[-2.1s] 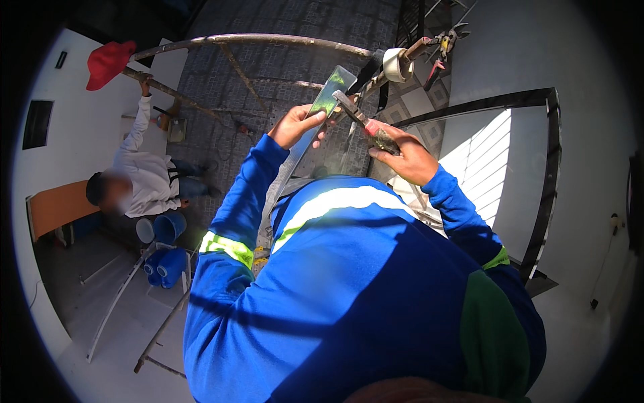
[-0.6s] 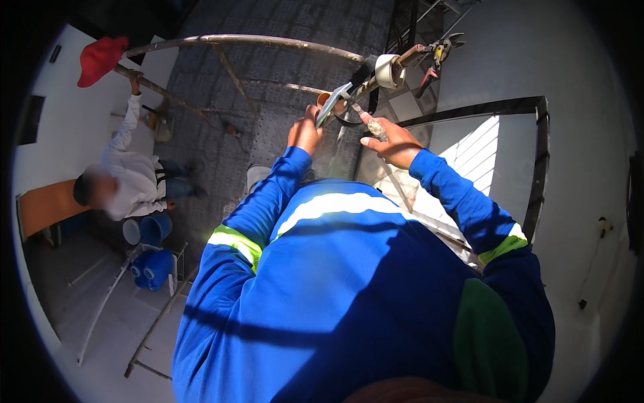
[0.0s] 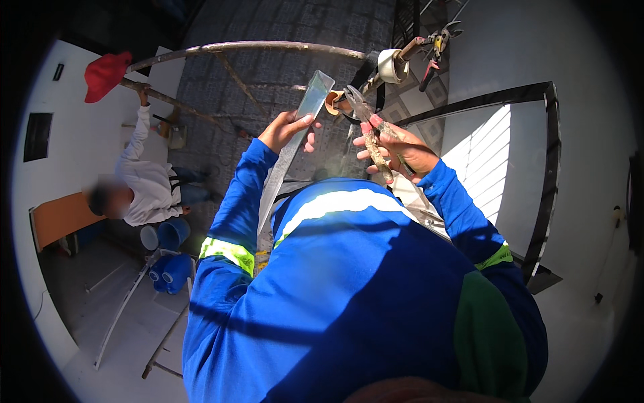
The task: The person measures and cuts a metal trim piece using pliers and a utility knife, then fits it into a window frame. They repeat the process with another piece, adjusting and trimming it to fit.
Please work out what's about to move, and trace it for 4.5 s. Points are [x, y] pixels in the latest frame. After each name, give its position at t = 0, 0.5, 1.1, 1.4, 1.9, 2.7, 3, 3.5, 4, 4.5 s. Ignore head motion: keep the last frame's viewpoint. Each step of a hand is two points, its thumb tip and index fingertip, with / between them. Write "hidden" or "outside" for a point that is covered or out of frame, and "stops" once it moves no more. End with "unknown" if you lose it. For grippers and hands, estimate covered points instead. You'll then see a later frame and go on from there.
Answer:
silver metal trim strip: [291, 147] [304, 135] [277, 171] [296, 165] [302, 179] [290, 143] [268, 131] [269, 116] [272, 116] outside
red-handled pliers: [370, 126] [377, 137] [387, 157] [408, 157] [412, 177] [359, 132] [368, 103] [403, 40] [357, 67] [355, 149]
left hand: [310, 116]/[316, 126] [304, 138]/[311, 138] [314, 169]/[316, 159] [315, 165]/[301, 165] [323, 174]/[305, 181] [274, 134]/[280, 157] [252, 120]/[264, 141] [256, 112]/[261, 137] [253, 116]/[261, 137] unknown
right hand: [379, 138]/[365, 126] [400, 144]/[380, 132] [404, 167]/[391, 151] [427, 177]/[411, 159] [428, 193]/[415, 174] [381, 157]/[357, 140] [381, 133]/[370, 86] [368, 84]/[381, 33] [367, 98]/[364, 57] [348, 171]/[343, 157]

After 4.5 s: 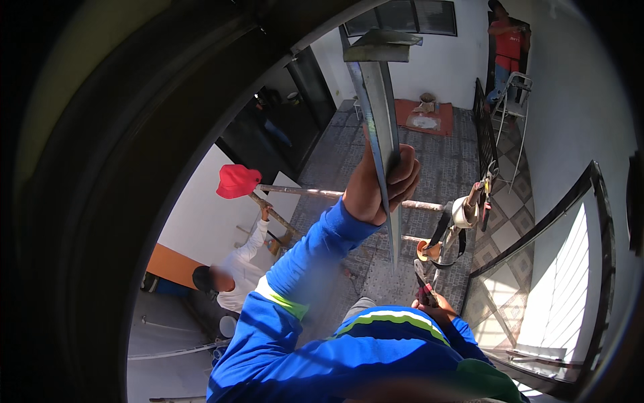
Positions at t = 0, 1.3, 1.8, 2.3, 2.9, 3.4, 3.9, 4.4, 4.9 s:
silver metal trim strip: [381, 136] [539, 47] outside [529, 52] [443, 247] [349, 199] [387, 187] [411, 195] [419, 205]
red-handled pliers: [426, 288] hidden hidden hidden [513, 285] [446, 310] [445, 180] [450, 142] [454, 146]
left hand: [347, 128]/[385, 177] [302, 50]/outside [475, 11]/outside [565, 85]/[563, 58] [368, 216]/[394, 211] [319, 170]/[347, 169] [390, 146]/[403, 162] [410, 150]/[425, 167] [418, 161]/[432, 178]

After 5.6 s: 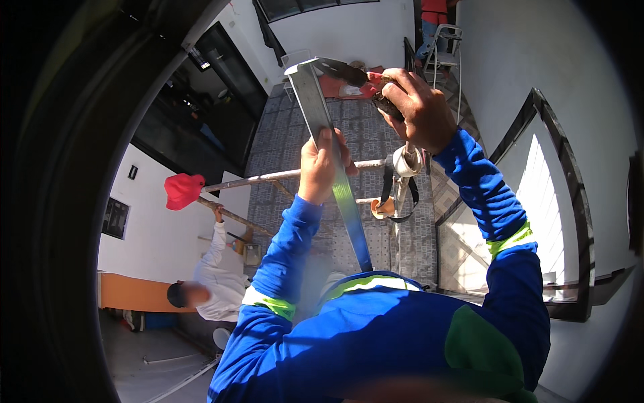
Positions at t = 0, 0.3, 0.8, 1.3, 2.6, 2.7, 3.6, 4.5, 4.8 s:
silver metal trim strip: [335, 166] [342, 175] [349, 171] [349, 172] [352, 167] [351, 167] [356, 169] [332, 164] [317, 166]
red-handled pliers: [370, 82] [392, 72] [382, 93] [390, 81] [391, 70] [394, 70] [397, 82] [410, 76] [368, 165]
left hand: [324, 126]/[343, 140] [335, 141]/[353, 154] [340, 131]/[357, 146] [339, 131]/[357, 147] [344, 131]/[363, 147] [344, 132]/[362, 148] [347, 135]/[366, 151] [320, 132]/[345, 140] [312, 158]/[324, 156]
right hand: [388, 111]/[387, 91] [421, 90]/[413, 73] [395, 119]/[396, 97] [404, 102]/[406, 84] [400, 89]/[399, 40] [402, 88]/[401, 40] [424, 91]/[403, 47] [413, 99]/[418, 63] [361, 191]/[362, 166]

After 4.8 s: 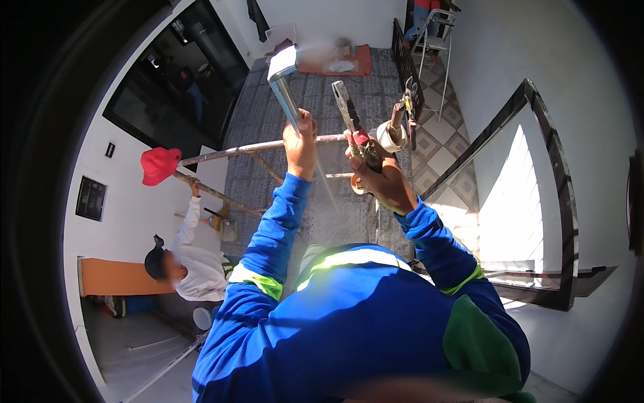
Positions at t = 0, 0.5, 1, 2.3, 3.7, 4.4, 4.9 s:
silver metal trim strip: [302, 133] [304, 146] [308, 156] [332, 195] [326, 203] [331, 198] [326, 194]
red-handled pliers: [357, 134] [328, 143] [335, 150] [374, 199] [381, 204] [393, 205] [385, 191]
left hand: [298, 123]/[310, 124] [301, 145]/[312, 142] [312, 151]/[318, 150] [342, 197]/[344, 187] [338, 205]/[337, 200] [342, 209]/[341, 193] [338, 200]/[337, 190]
right hand: [350, 161]/[350, 136] [322, 173]/[323, 140] [329, 177]/[332, 151] [370, 221]/[370, 206] [381, 225]/[379, 209] [394, 228]/[387, 213] [380, 207]/[373, 198]

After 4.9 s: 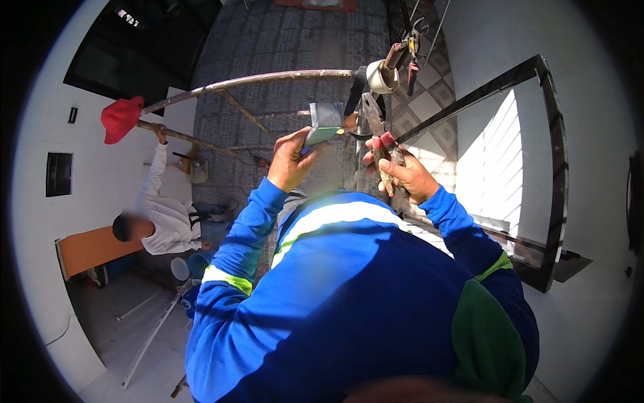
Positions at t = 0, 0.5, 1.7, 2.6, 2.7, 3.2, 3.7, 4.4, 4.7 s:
silver metal trim strip: [312, 141] [340, 65] [130, 101] [125, 54] [126, 54] [122, 56] [125, 49] [134, 32] [134, 29]
red-handled pliers: [381, 141] hidden [317, 164] [271, 88] [264, 83] [243, 68] [249, 71] stops
left hand: [327, 149]/[325, 136] [341, 90]/[334, 69] [140, 94]/[139, 89] [145, 48]/[139, 46] [144, 49]/[137, 47] [133, 55]/[131, 50] [134, 47]/[132, 44] [141, 30]/[140, 28] [142, 27]/[141, 27]
right hand: [376, 160]/[365, 147] [296, 136]/[299, 132] [305, 168]/[312, 172] [270, 95]/[272, 85] [264, 92]/[265, 81] [249, 76]/[250, 64] [251, 72]/[254, 67] [251, 76]/[256, 76] [251, 76]/[257, 74]

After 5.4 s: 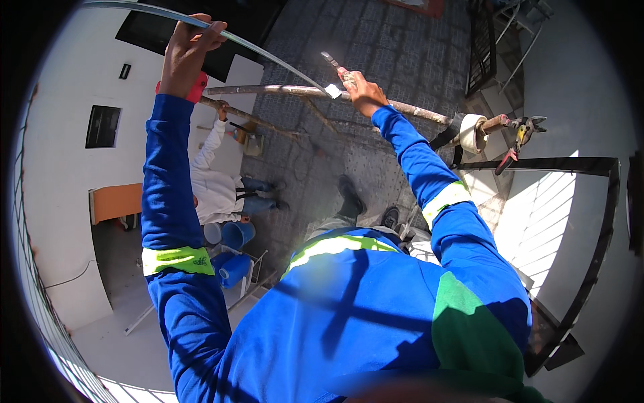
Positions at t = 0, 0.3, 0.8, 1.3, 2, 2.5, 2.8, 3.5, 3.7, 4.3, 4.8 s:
silver metal trim strip: [199, 23] [200, 23] [203, 20] [208, 21] [202, 32] [199, 35] [205, 29] [221, 15] [221, 9] [200, 146] [472, 149]
red-handled pliers: [341, 73] [345, 93] [346, 98] [340, 82] [344, 104] [333, 77] [328, 78] [328, 78] [331, 81] [390, 195] [447, 151]
left hand: [217, 25]/[209, 19] [217, 27]/[212, 20] [224, 24]/[216, 17] [227, 26]/[218, 20] [222, 33]/[210, 30] [221, 36]/[208, 33] [222, 29]/[211, 28] [230, 9]/[219, 13] [231, 5]/[219, 10] [166, 164]/[173, 157] [342, 178]/[360, 176]
right hand: [347, 83]/[352, 76] [349, 102]/[352, 95] [348, 102]/[353, 96] [346, 98]/[352, 89] [342, 110]/[351, 105] [335, 91]/[345, 87] [332, 93]/[342, 89] [332, 89]/[341, 85] [335, 92]/[343, 86] [391, 208]/[394, 190] [434, 200]/[440, 154]

